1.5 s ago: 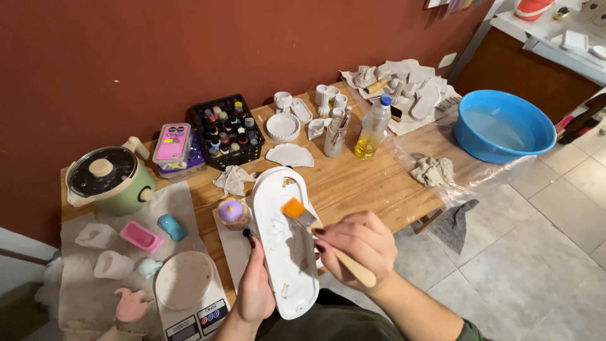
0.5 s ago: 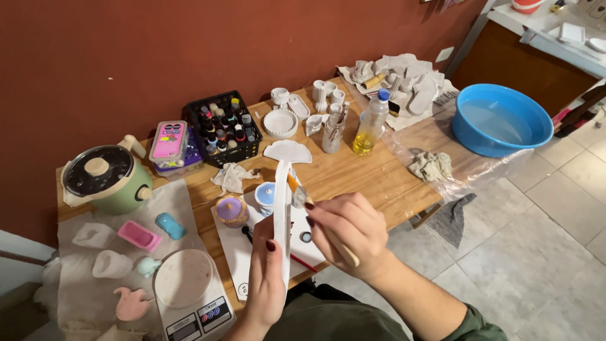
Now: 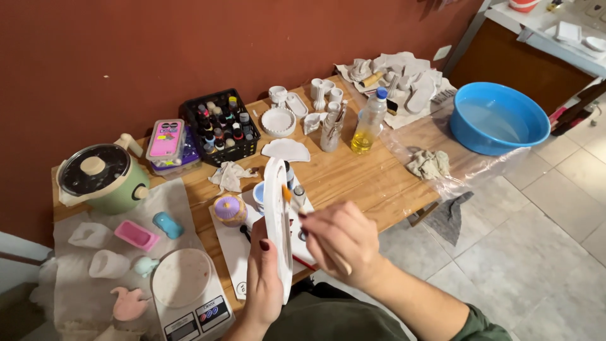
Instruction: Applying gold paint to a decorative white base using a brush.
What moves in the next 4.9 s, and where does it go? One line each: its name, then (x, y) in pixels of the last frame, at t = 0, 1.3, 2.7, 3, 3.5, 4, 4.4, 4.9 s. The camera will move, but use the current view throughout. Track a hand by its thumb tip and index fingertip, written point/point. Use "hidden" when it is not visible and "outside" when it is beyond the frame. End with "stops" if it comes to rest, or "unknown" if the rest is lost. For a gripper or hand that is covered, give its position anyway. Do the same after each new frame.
white oval decorative tray: (278, 230) (273, 237) (266, 242) (250, 249) (248, 248) (252, 250) (277, 244) (285, 241)
flat wooden brush with orange bristles: (316, 231) (319, 248) (380, 201) (323, 228) (316, 238) (331, 223) (318, 187) (312, 188)
left hand: (263, 238)/(284, 215) (238, 230)/(280, 209) (232, 231)/(276, 213) (219, 244)/(255, 223) (220, 245)/(253, 225) (223, 243)/(260, 226) (243, 230)/(280, 215) (248, 228)/(288, 211)
right hand: (308, 227)/(308, 218) (312, 247)/(308, 239) (368, 198)/(368, 194) (318, 233)/(325, 234) (310, 238)/(313, 236) (328, 223)/(326, 224) (309, 197)/(307, 189) (299, 201)/(297, 194)

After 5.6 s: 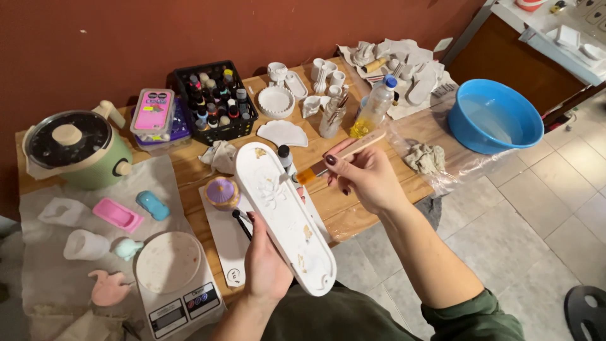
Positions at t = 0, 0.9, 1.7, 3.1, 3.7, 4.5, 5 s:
white oval decorative tray: (285, 219) (299, 245) stops
flat wooden brush with orange bristles: (341, 155) (339, 208) (338, 224) (318, 201) (333, 250) (341, 204) (337, 208)
left hand: (254, 213)/(285, 188) (274, 260)/(287, 214) (279, 258)/(290, 208) (265, 249)/(287, 214) (268, 246)/(292, 203) (270, 253)/(292, 214) (272, 253)/(295, 217)
right hand: (333, 161)/(332, 159) (326, 220)/(326, 213) (317, 231)/(319, 223) (308, 215)/(301, 207) (328, 256)/(314, 242) (325, 215)/(320, 207) (323, 216)/(319, 209)

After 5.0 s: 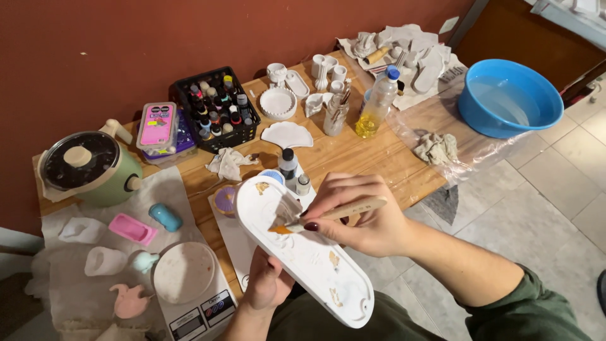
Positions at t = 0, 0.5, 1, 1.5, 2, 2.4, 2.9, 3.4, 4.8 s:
white oval decorative tray: (304, 251) (302, 256) (287, 245) (286, 246) (285, 243) (287, 243) (288, 243) (287, 243) (249, 246)
flat wooden brush with orange bristles: (329, 216) (336, 213) (345, 257) (321, 257) (325, 258) (319, 256) (324, 252) (324, 254) (332, 223)
left hand: (272, 262)/(294, 222) (265, 264)/(291, 223) (255, 240)/(292, 213) (257, 240)/(294, 214) (255, 237)/(293, 214) (259, 238)/(292, 215) (261, 239)/(291, 215) (256, 235)/(288, 210) (220, 241)/(247, 214)
right hand: (315, 225)/(310, 218) (323, 221)/(316, 214) (340, 259)/(338, 247) (314, 258)/(309, 250) (318, 257)/(315, 249) (313, 257)/(308, 245) (315, 256)/(313, 245) (315, 256)/(317, 246) (329, 227)/(325, 224)

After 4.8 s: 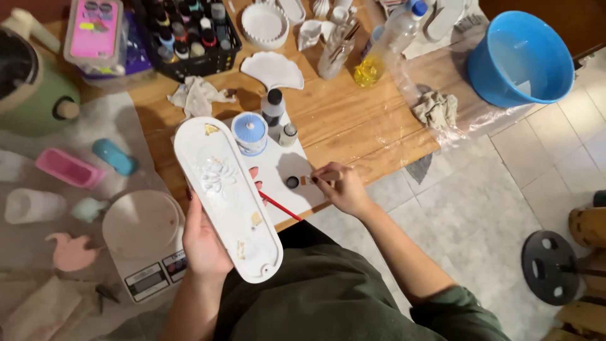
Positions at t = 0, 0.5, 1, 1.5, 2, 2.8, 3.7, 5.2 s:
white oval decorative tray: (228, 199) (229, 200) (232, 199) (264, 200) (263, 204) (277, 207) (280, 209) (276, 216)
flat wooden brush with orange bristles: (321, 177) (303, 177) (329, 175) (324, 235) (317, 243) (323, 221) (329, 236) (324, 286)
left hand: (192, 191)/(226, 161) (195, 193)/(231, 165) (196, 192)/(232, 164) (221, 184)/(269, 156) (221, 188)/(270, 160) (235, 194)/(283, 177) (241, 195)/(284, 178) (236, 193)/(288, 175)
right hand: (318, 181)/(314, 177) (299, 179)/(298, 175) (331, 171)/(326, 172) (325, 240)/(316, 231) (314, 252)/(308, 240) (305, 212)/(312, 205) (313, 238)/(313, 232) (309, 279)/(303, 276)

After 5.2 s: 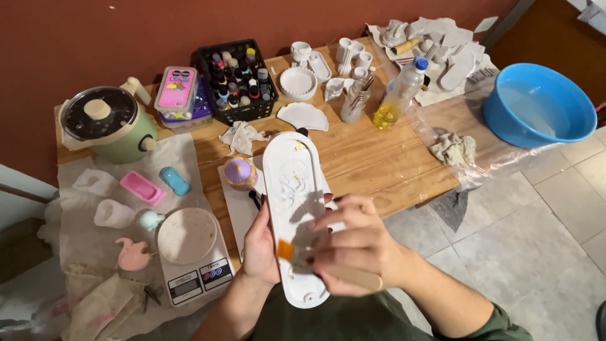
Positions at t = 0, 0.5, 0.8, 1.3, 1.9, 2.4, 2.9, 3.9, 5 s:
white oval decorative tray: (296, 219) (295, 218) (294, 216) (293, 216) (293, 215) (290, 213) (292, 215) (283, 206) (283, 208)
flat wooden brush with orange bristles: (330, 267) (334, 285) (332, 282) (322, 266) (324, 257) (337, 268) (338, 253) (335, 225) (336, 245)
left hand: (266, 198)/(308, 185) (264, 195)/(307, 179) (263, 192)/(307, 179) (262, 196)/(300, 179) (262, 197)/(301, 180) (259, 198)/(298, 179) (259, 197)/(301, 179) (249, 205)/(290, 179) (248, 203)/(286, 177)
right hand: (318, 262)/(313, 255) (322, 289)/(320, 284) (321, 288)/(323, 280) (312, 263)/(309, 252) (318, 258)/(315, 246) (327, 266)/(324, 259) (328, 253)/(326, 243) (333, 224)/(326, 223) (322, 249)/(324, 239)

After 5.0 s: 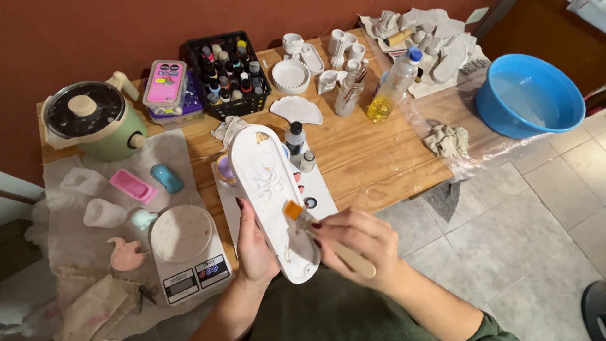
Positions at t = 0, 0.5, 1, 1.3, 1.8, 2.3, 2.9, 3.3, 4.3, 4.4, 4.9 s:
flat wooden brush with orange bristles: (329, 240) (328, 240) (332, 236) (329, 241) (334, 237) (326, 247) (333, 239) (333, 241) (332, 245) (329, 249) (330, 260)
left hand: (238, 199)/(278, 171) (239, 199)/(275, 169) (237, 202)/(275, 172) (238, 200)/(278, 170) (238, 199)/(279, 170) (240, 199)/(279, 171) (240, 201)/(274, 169) (240, 201)/(276, 170) (235, 191)/(274, 164) (234, 193)/(272, 164) (232, 187)/(271, 159)
right hand: (315, 244)/(317, 234) (319, 240)/(320, 229) (326, 234)/(326, 223) (320, 240)/(320, 229) (325, 241)/(324, 229) (320, 247)/(317, 234) (323, 243)/(322, 233) (327, 240)/(326, 229) (321, 250)/(319, 237) (318, 252)/(315, 241) (318, 260)/(316, 248)

